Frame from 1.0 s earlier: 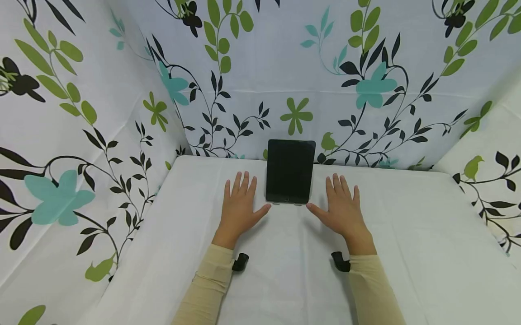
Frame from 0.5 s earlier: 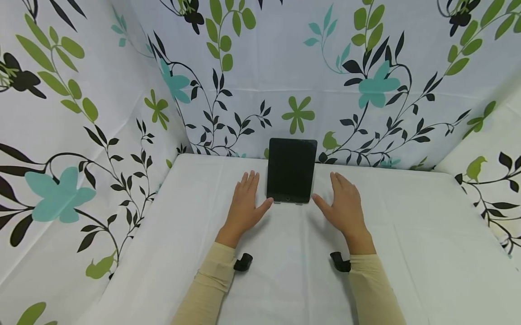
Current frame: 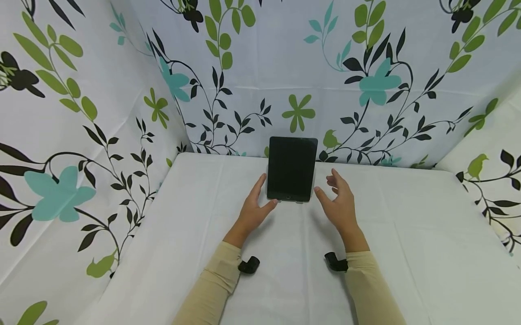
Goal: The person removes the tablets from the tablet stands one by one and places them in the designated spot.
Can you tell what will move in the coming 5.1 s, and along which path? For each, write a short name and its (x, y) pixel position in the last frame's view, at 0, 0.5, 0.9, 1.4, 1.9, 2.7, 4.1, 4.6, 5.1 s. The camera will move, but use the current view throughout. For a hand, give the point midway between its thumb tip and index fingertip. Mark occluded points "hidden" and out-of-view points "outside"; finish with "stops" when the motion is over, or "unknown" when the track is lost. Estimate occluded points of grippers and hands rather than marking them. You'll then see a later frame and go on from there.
black tablet: (291, 169) (291, 169) (291, 169) (291, 169) (291, 169) (292, 171) (279, 162) (267, 154) (255, 152)
left hand: (266, 186) (266, 188) (264, 189) (265, 185) (267, 185) (267, 187) (256, 181) (242, 173) (229, 170)
right hand: (319, 178) (309, 184) (307, 188) (305, 191) (303, 191) (302, 193) (298, 182) (288, 175) (276, 171)

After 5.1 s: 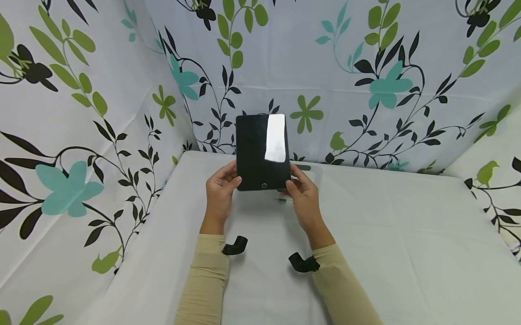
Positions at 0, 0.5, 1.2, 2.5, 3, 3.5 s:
black tablet: (263, 153) (246, 160) (243, 168) (245, 179) stops
left hand: (236, 169) (219, 171) (216, 178) (218, 185) stops
right hand: (284, 172) (265, 178) (259, 186) (257, 196) stops

